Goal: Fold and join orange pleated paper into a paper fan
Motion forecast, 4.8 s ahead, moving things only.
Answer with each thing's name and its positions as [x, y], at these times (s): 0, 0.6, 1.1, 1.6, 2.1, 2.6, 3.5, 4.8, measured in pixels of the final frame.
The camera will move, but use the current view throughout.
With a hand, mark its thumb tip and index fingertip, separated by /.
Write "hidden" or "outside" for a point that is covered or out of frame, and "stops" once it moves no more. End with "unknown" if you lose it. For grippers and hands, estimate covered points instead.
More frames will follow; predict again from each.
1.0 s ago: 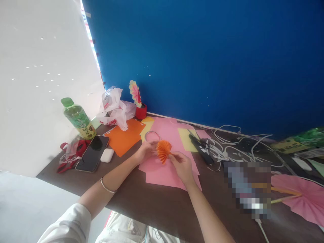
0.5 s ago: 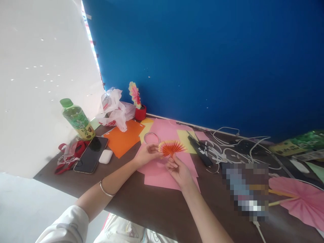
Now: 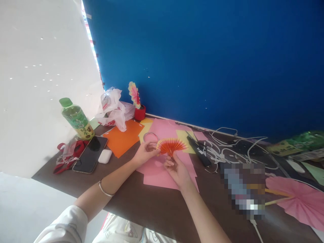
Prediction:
orange pleated paper fan: [171, 147] [167, 146] [165, 149] [163, 148] [164, 147] [163, 153] [162, 154] [163, 149]
left hand: [160, 150]/[159, 144] [154, 142]/[154, 137] [156, 145]/[157, 140] [160, 151]/[158, 146] [160, 155]/[160, 140] [160, 157]/[166, 156] [157, 154]/[162, 155] [158, 153]/[161, 152]
right hand: [173, 151]/[171, 154] [180, 152]/[183, 146] [167, 157]/[168, 157] [170, 156]/[167, 157] [173, 156]/[167, 155] [169, 158]/[164, 155] [166, 158]/[163, 159] [169, 157]/[166, 157]

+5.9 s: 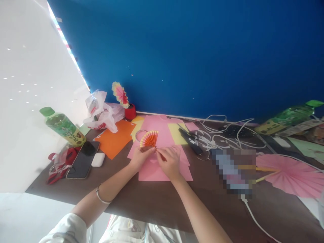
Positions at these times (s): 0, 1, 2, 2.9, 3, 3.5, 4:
orange pleated paper fan: [151, 142] [149, 141] [153, 144] [152, 151] [153, 151] [157, 155] [159, 155]
left hand: [155, 149]/[155, 145] [149, 143]/[151, 144] [151, 150]/[151, 152] [151, 147]/[152, 149] [152, 148]/[152, 150] [154, 150]/[156, 153] [129, 123]/[129, 122]
right hand: [159, 151]/[156, 152] [164, 153]/[160, 145] [165, 149]/[163, 147] [161, 150]/[159, 150] [160, 151]/[156, 152] [164, 148]/[158, 153] [174, 144]/[168, 151]

